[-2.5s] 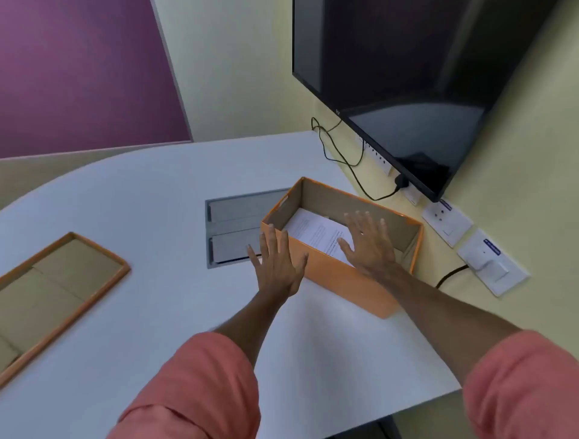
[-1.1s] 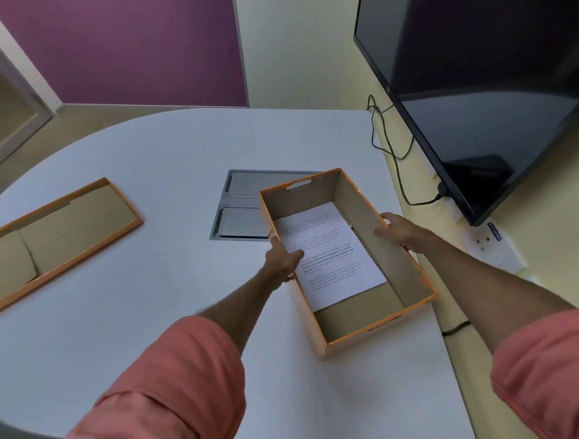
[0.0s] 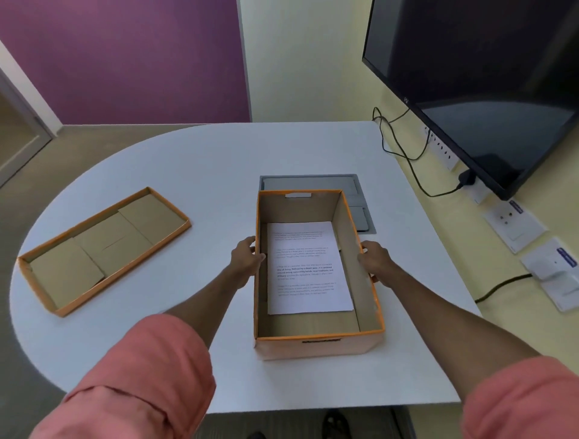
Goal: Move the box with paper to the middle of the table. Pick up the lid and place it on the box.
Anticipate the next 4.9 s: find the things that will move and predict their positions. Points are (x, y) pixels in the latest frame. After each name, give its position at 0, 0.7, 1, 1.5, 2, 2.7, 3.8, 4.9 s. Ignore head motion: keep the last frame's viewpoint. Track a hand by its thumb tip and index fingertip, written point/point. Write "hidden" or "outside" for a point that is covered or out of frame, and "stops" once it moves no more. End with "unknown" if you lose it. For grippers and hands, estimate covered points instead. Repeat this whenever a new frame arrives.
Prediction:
orange cardboard box lid: (104, 249) (104, 249) (104, 249) (104, 249) (104, 249) (115, 246) (153, 257) (160, 245)
left hand: (262, 256)/(253, 239) (251, 270)/(241, 251) (253, 256)/(235, 235) (199, 255)/(181, 231) (106, 250)/(90, 226) (74, 262)/(67, 243) (124, 277)/(119, 259) (88, 262)/(97, 242)
right hand: (367, 260)/(360, 258) (352, 270)/(350, 264) (321, 256)/(336, 239) (253, 241)/(269, 216) (153, 234)/(170, 207) (101, 251)/(123, 232) (160, 260)/(155, 243) (184, 240)/(191, 221)

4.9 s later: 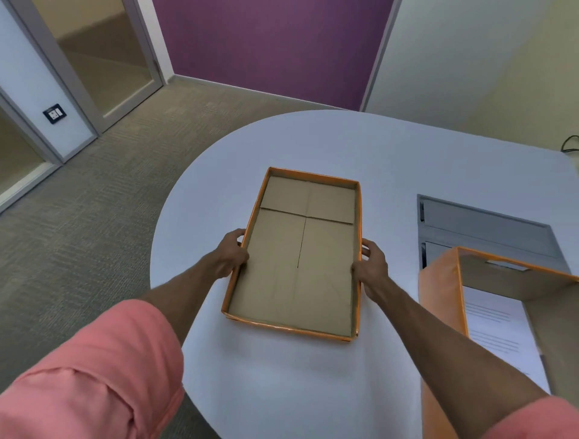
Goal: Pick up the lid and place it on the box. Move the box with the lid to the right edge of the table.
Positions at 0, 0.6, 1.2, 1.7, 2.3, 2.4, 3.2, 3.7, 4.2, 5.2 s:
orange cardboard box lid: (299, 252) (401, 241) (521, 303) outside outside outside outside (557, 368) (543, 372) (569, 405)
left hand: (244, 262)/(250, 237) (334, 259)/(335, 221) (485, 289)/(483, 253) outside outside outside/(572, 226) (536, 276)/(506, 269) (494, 324)/(475, 318) (491, 328)/(466, 319) (566, 427)/(509, 362)
right hand: (354, 268)/(359, 242) (479, 267)/(476, 229) outside outside outside outside outside outside outside outside

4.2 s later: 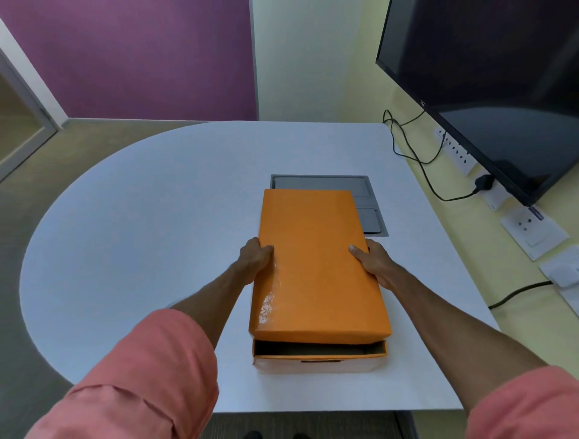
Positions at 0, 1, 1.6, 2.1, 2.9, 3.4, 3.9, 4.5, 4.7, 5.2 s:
orange cardboard box with paper: (319, 357) (319, 357) (319, 357) (319, 357) hidden hidden hidden (356, 364) (383, 370) (451, 394)
orange cardboard box lid: (316, 264) (315, 275) (314, 277) (315, 277) (315, 277) (316, 278) (315, 279) (363, 272) (389, 278) (450, 301)
left hand: (270, 244)/(265, 246) (296, 284)/(274, 260) (295, 289)/(273, 265) (305, 267)/(285, 240) (308, 243)/(291, 220) (281, 242)/(260, 221) (267, 262)/(263, 264) (316, 255)/(305, 251) (341, 262)/(328, 258) (400, 285)/(380, 279)
right hand: (348, 244)/(352, 243) (338, 281)/(359, 261) (337, 289)/(355, 269) (325, 261)/(343, 239) (310, 237)/(322, 219) (326, 238)/(353, 221) (350, 259)/(355, 268) (404, 257)/(409, 265) (431, 264)/(434, 271) (493, 283)/(489, 288)

